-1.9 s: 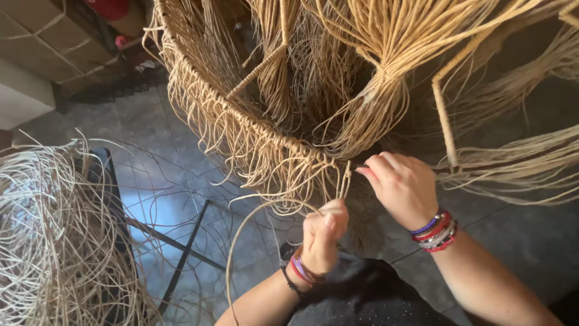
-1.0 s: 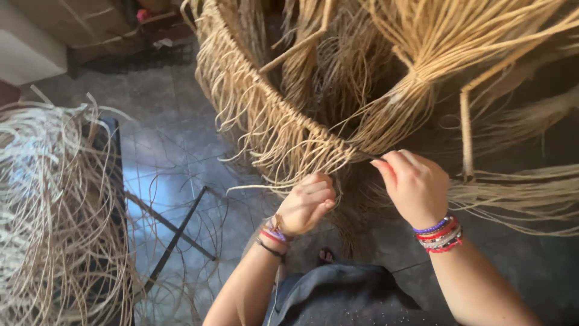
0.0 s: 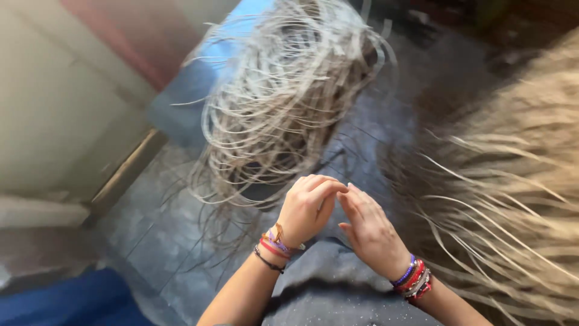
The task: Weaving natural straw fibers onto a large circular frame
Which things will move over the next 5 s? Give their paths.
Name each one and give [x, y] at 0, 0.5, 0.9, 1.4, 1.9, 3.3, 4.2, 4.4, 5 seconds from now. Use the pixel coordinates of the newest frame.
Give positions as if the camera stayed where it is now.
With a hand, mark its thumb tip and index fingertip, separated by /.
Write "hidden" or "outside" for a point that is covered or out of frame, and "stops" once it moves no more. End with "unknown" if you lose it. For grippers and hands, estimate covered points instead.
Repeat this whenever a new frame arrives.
long straw strand: hidden hidden hidden hidden [287, 94] [307, 44] [292, 61] [295, 59] [330, 61]
left hand: [333, 191]/[344, 192] [299, 124]/[304, 121] [295, 107]/[293, 101] [281, 114]/[283, 106] [285, 98]/[289, 98] [304, 134]/[303, 144] [313, 133]/[320, 129] [317, 125]/[318, 133] [323, 101]/[337, 89]
right hand: [341, 224]/[339, 195] [316, 149]/[309, 123] [320, 109]/[311, 87] [315, 103]/[305, 91] [315, 97]/[306, 87] [307, 87]/[295, 93] [312, 76]/[302, 92] [318, 81]/[307, 90] [334, 113]/[325, 121]

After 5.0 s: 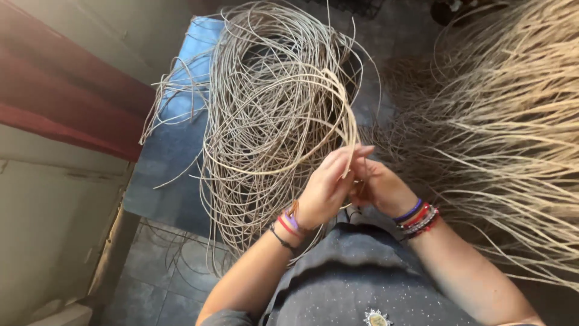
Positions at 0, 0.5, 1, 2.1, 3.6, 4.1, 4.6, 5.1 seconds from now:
long straw strand: [337, 113] [343, 95] [343, 117] [346, 142] [391, 158] [381, 164] [359, 150] [351, 147]
left hand: [354, 170]/[367, 155] [353, 169]/[357, 161] [362, 200]/[350, 204] [374, 171]/[376, 154] [387, 176]/[377, 175] [365, 164]/[359, 165] [329, 156]/[323, 152] [307, 147]/[302, 149]
right hand: [353, 160]/[345, 171] [385, 146]/[367, 148] [364, 148]/[348, 139] [398, 183]/[386, 173] [406, 177]/[397, 176] [404, 166]/[392, 163] [435, 164]/[420, 160] [432, 155]/[421, 160]

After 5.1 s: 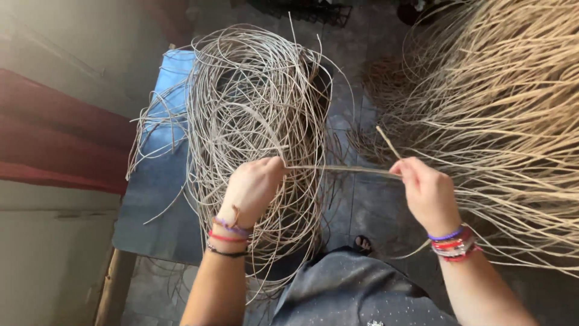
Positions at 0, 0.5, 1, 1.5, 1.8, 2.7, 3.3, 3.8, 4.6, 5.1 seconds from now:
long straw strand: [326, 168] [342, 183] [387, 203] [474, 263] outside outside outside outside outside outside
left hand: [284, 172]/[280, 174] [307, 177]/[310, 183] [389, 224]/[375, 223] [456, 247]/[453, 246] [541, 304]/[546, 308] outside outside outside outside outside
right hand: [403, 166]/[394, 171] [389, 188]/[378, 184] [398, 213]/[386, 210] [512, 287]/[490, 283] outside outside outside outside outside outside

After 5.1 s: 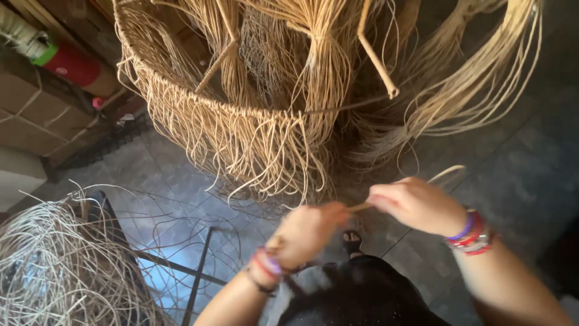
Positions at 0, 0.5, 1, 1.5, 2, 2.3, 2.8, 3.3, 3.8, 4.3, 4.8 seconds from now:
circular frame with straw fringe: [299, 77] [299, 77] [299, 77] [299, 77] [303, 64] [309, 57] stops
long straw strand: [358, 207] [371, 178] [356, 163] [357, 137] [349, 120] [360, 124] [362, 112] [358, 120] [357, 128] [356, 131] [358, 139]
left hand: [348, 220]/[341, 216] [361, 184]/[358, 190] [318, 173]/[319, 182] [313, 165]/[314, 162] [348, 134]/[336, 127] [375, 169]/[367, 174] [363, 100]/[351, 93] [370, 154]/[366, 154] [359, 152]/[358, 146] [377, 148]/[382, 149] [369, 159]/[364, 182]
right hand: [372, 201]/[383, 209] [393, 176]/[373, 170] [400, 158]/[403, 163] [403, 106]/[386, 114] [350, 110]/[343, 105] [379, 140]/[361, 137] [377, 122]/[370, 113] [367, 140]/[366, 140] [372, 140]/[365, 137] [374, 137]/[364, 133] [370, 136]/[371, 134]

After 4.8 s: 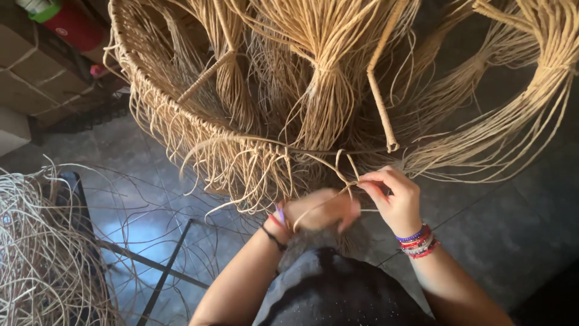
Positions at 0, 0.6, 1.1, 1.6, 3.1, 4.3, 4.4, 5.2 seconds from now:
long straw strand: [346, 181] [339, 173] [335, 181] [335, 179] [322, 177] [303, 169] [301, 163] [292, 167]
left hand: [354, 206]/[344, 229] [342, 189]/[346, 206] [334, 228]/[329, 227] [340, 193]/[345, 206] [328, 185]/[325, 201] [268, 100]/[272, 135] [254, 91]/[262, 126] [264, 143]/[270, 129]
right hand: [359, 181]/[361, 179] [355, 181]/[348, 182] [353, 182]/[346, 182] [345, 185]/[341, 187] [334, 184]/[328, 183] [315, 183]/[323, 206] [317, 190]/[328, 209] [301, 192]/[312, 203]

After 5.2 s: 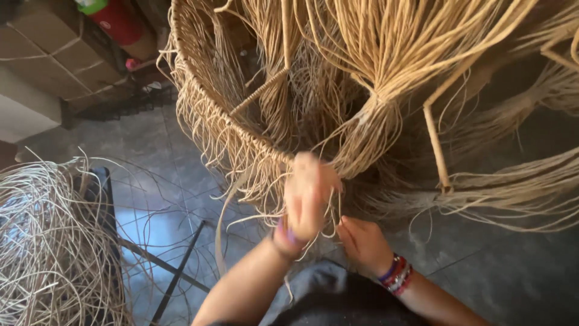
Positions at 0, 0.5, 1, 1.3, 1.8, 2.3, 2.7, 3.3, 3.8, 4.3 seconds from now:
circular frame with straw fringe: [344, 100] [344, 100] [337, 105] [335, 102] [327, 106] [51, 202] stops
long straw strand: [335, 204] [277, 224] [270, 221] [267, 227] [258, 219] hidden hidden hidden hidden hidden
long straw strand: hidden hidden hidden hidden hidden hidden hidden [47, 273] outside outside
left hand: [313, 179]/[323, 168] [312, 222]/[317, 248] [315, 224]/[315, 249] [333, 231]/[327, 236] [259, 248]/[258, 260] outside outside outside outside/[31, 310] outside
right hand: [337, 227]/[346, 239] [354, 203]/[356, 186] [339, 192]/[343, 183] [325, 188]/[331, 179] [311, 195]/[316, 173] outside outside [67, 281]/[47, 276] outside [59, 298]/[64, 307]

